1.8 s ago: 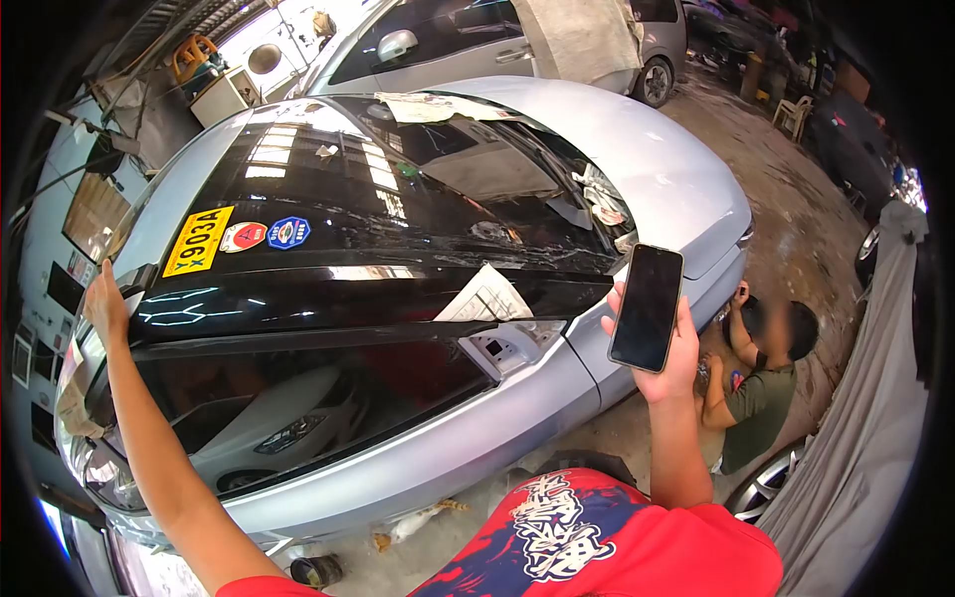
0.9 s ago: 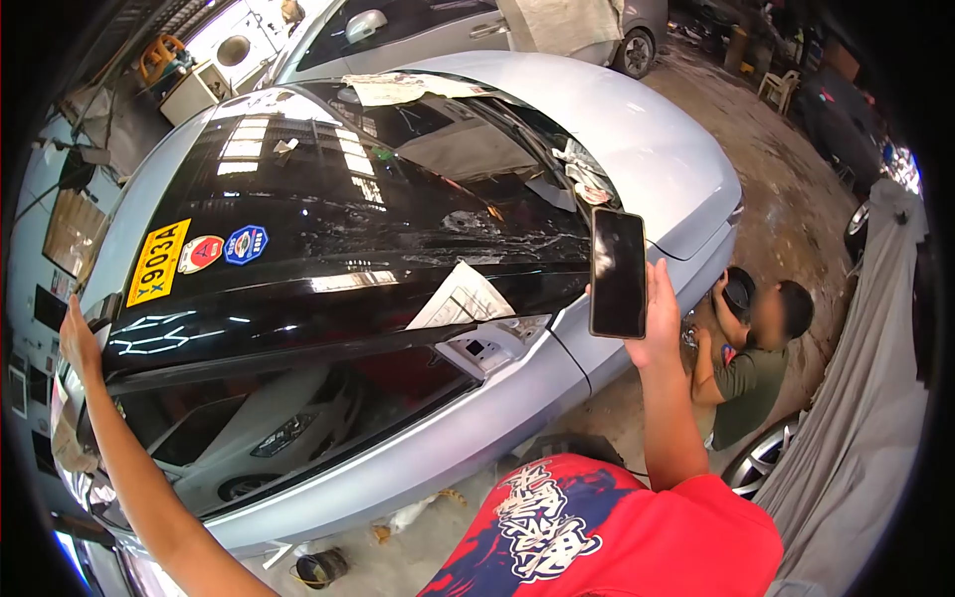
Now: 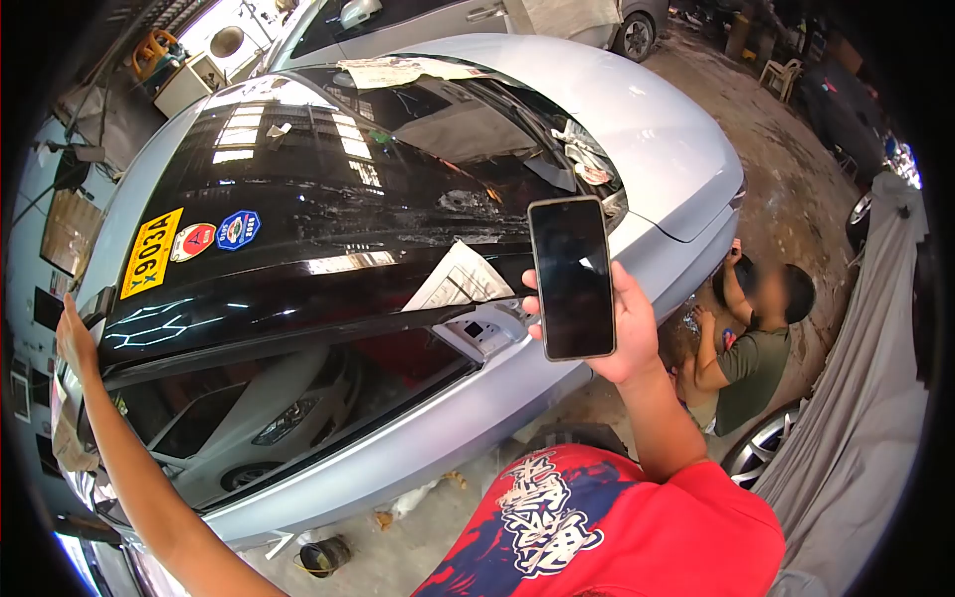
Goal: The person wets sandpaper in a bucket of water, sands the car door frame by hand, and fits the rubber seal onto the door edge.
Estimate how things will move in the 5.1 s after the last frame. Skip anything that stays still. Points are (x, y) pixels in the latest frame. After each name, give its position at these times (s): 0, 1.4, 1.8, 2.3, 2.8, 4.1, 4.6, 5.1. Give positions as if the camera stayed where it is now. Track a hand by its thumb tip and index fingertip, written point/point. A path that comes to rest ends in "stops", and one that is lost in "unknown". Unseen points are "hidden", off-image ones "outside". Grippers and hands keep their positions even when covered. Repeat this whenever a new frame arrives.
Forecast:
black smartphone: (571, 279) (519, 134) (512, 133) hidden hidden hidden hidden hidden
dark grey sandpaper sheet: hidden (560, 173) (555, 171) (579, 101) (442, 498) outside outside (308, 577)
silver-blue car front door: (373, 425) (373, 425) (373, 425) (373, 425) (373, 425) (373, 425) (216, 521) (211, 580)
left hand: (68, 298)/(71, 305) (65, 315)/(59, 305) (63, 321)/(58, 305) (67, 305)/(62, 301) (333, 583)/(320, 544) outside outside (291, 583)/(290, 584)
right hand: (619, 260)/(554, 254) (520, 112)/(539, 125) (535, 145)/(526, 147) (612, 104)/(614, 90) (442, 521)/(438, 507) (95, 505)/(86, 498) (80, 465)/(76, 457) (89, 524)/(88, 521)

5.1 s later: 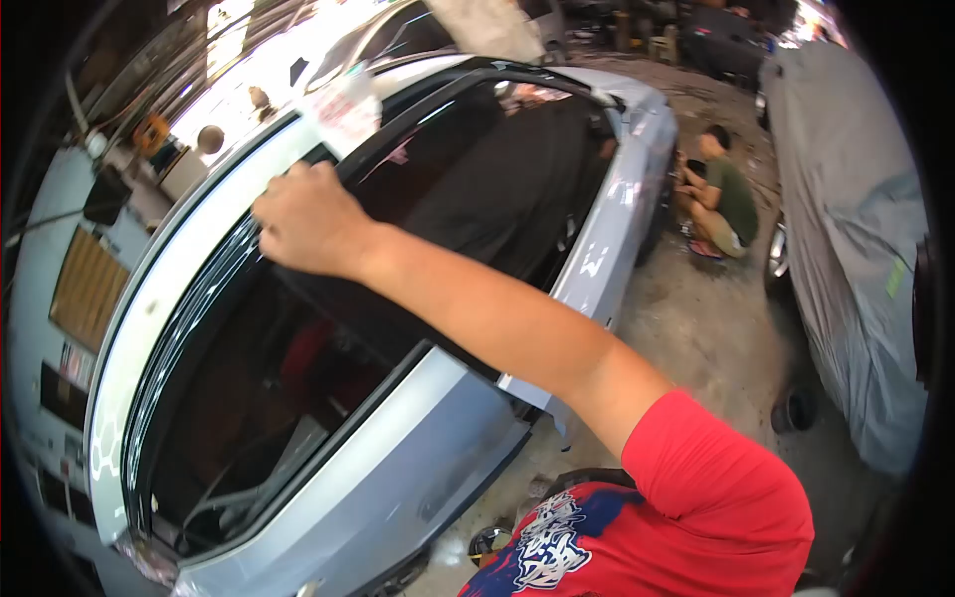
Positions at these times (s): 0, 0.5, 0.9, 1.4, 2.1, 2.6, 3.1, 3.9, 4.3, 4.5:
dark grey sandpaper sheet: (523, 516) (499, 483) (512, 533) (535, 475) (539, 420) (548, 401) (588, 349) (570, 403) (566, 425) (571, 427)
silver-blue car front door: (567, 246) (669, 228) (751, 324) (738, 305) (748, 284) (753, 285) (718, 281) stops
left hand: (507, 535)/(504, 541) (511, 493)/(507, 497) (523, 535)/(519, 546) (543, 472)/(538, 483) (543, 418)/(537, 422) (551, 400)/(549, 404) (583, 343)/(586, 340) (505, 494)/(503, 494) stops
right hand: (273, 231)/(279, 222) (587, 381)/(649, 375) unknown

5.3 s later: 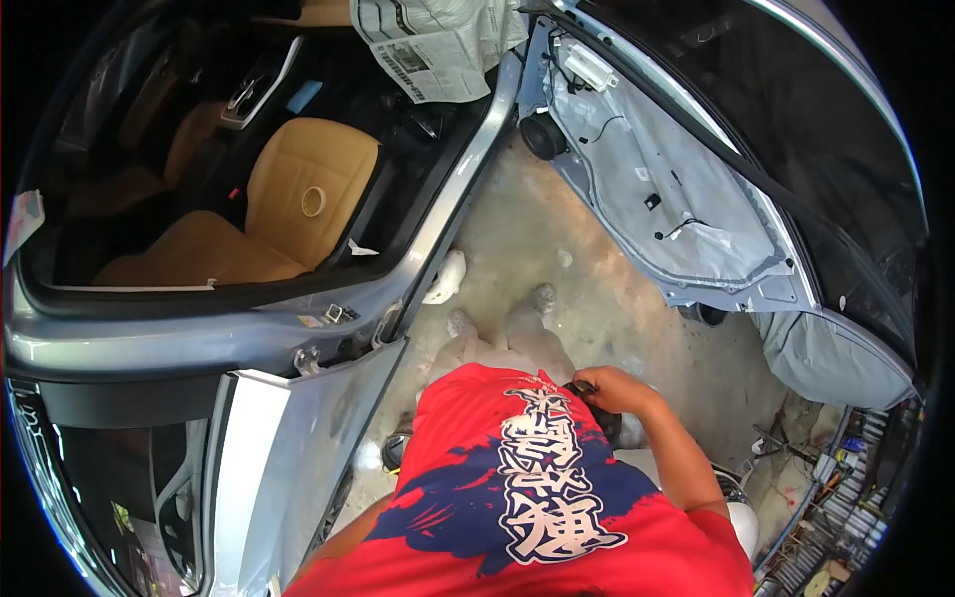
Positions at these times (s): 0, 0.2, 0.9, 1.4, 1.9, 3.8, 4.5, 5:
dark grey sandpaper sheet: (579, 390) (574, 382) (604, 329) (617, 303) (430, 429) hidden (529, 246) (530, 242)
small black water bucket: (397, 451) (397, 451) (397, 451) (397, 451) (397, 451) (548, 260) (528, 237) (529, 241)
left hand: (429, 482)/(429, 481) (427, 484)/(428, 484) (432, 471)/(432, 477) (493, 458)/(493, 455) (513, 459)/(499, 461) (567, 402)/(570, 399) (513, 292)/(513, 292) (527, 280)/(525, 276)
right hand: (586, 399)/(578, 389) (580, 392)/(573, 383) (621, 422)/(623, 419) (611, 310)/(615, 309) (425, 439)/(431, 434) (547, 259)/(554, 252) (534, 252)/(532, 245) (524, 244)/(529, 247)

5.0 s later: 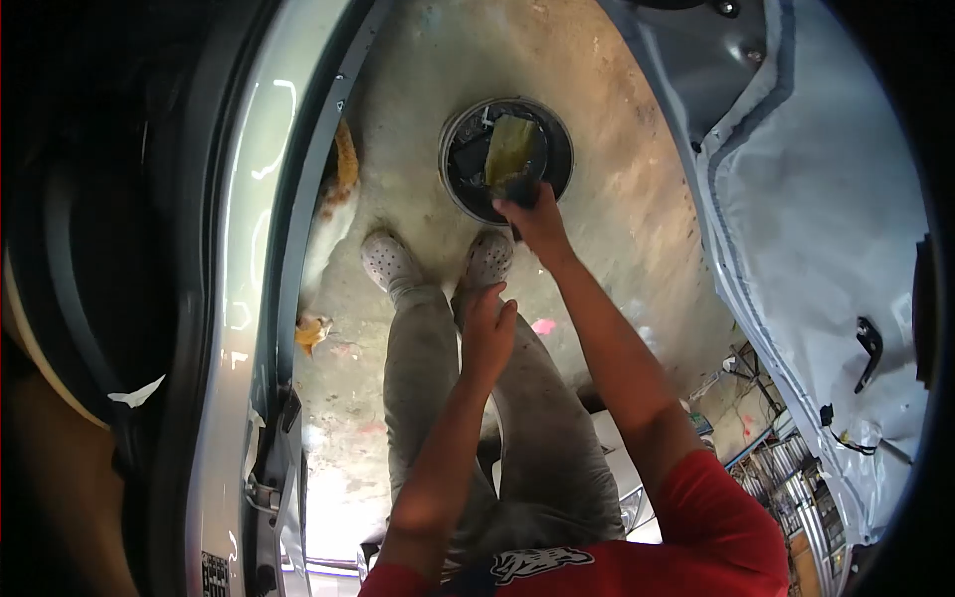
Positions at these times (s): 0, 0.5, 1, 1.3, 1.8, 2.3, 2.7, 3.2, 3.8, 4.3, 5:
dark grey sandpaper sheet: (518, 196) (493, 149) (497, 146) (497, 146) hidden hidden hidden hidden hidden hidden hidden
olive-backed sandpaper sheet: (512, 149) (512, 149) (568, 202) (569, 259) (574, 321) (596, 371) (620, 361) (634, 341) (656, 350) (643, 378) (622, 373)
left hand: (509, 306)/(502, 286) (509, 301)/(502, 284) (521, 315)/(514, 297) (669, 420)/(662, 390) outside outside outside outside outside outside outside
right hand: (502, 200)/(512, 194) (520, 156)/(528, 155) (623, 244)/(620, 236) (710, 420)/(707, 406) outside outside outside outside outside outside outside

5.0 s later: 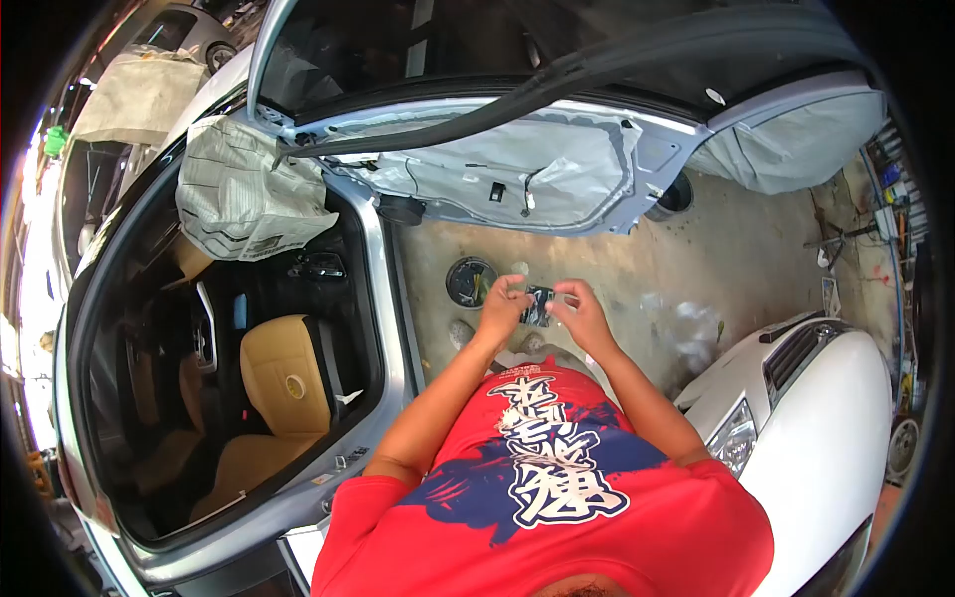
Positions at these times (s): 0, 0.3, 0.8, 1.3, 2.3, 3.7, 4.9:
olive-backed sandpaper sheet: (537, 306) (543, 299) (537, 290) (477, 287) (409, 285) stops
left hand: (533, 297)/(525, 280) (537, 294)/(529, 279) (538, 290)/(532, 287) (512, 303)/(508, 298) (413, 292)/(416, 289) stops
right hand: (551, 304)/(558, 291) (550, 290)/(552, 288) (539, 279)/(539, 277) (580, 295)/(585, 290) (237, 118)/(240, 115) stops

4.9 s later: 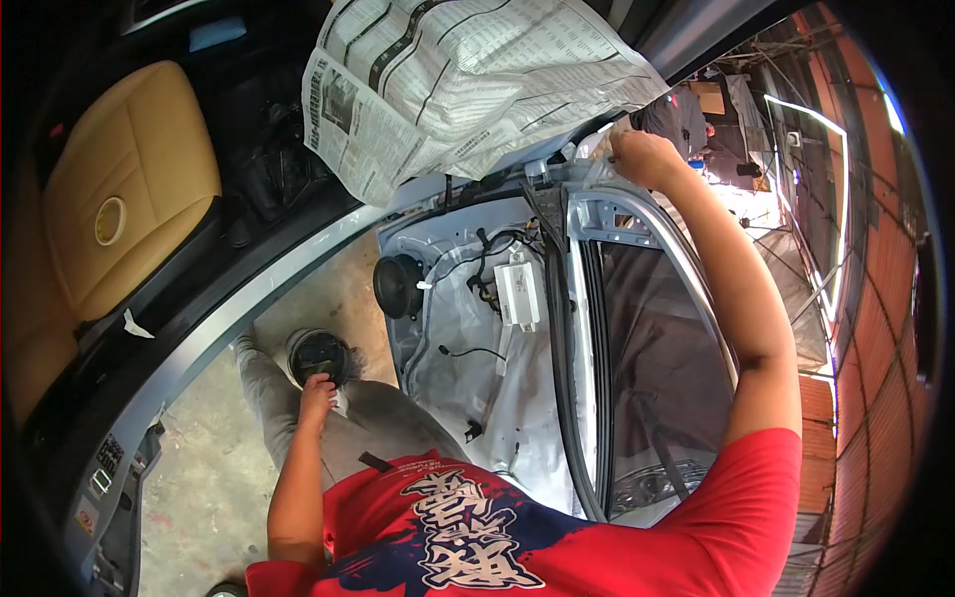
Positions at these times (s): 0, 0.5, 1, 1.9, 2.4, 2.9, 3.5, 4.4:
right hand: (625, 161)/(622, 152) (627, 162)/(625, 150) (622, 161)/(620, 151) (623, 160)/(625, 149) (625, 162)/(630, 150) (624, 163)/(624, 149) (622, 161)/(624, 151) (606, 149)/(616, 139)

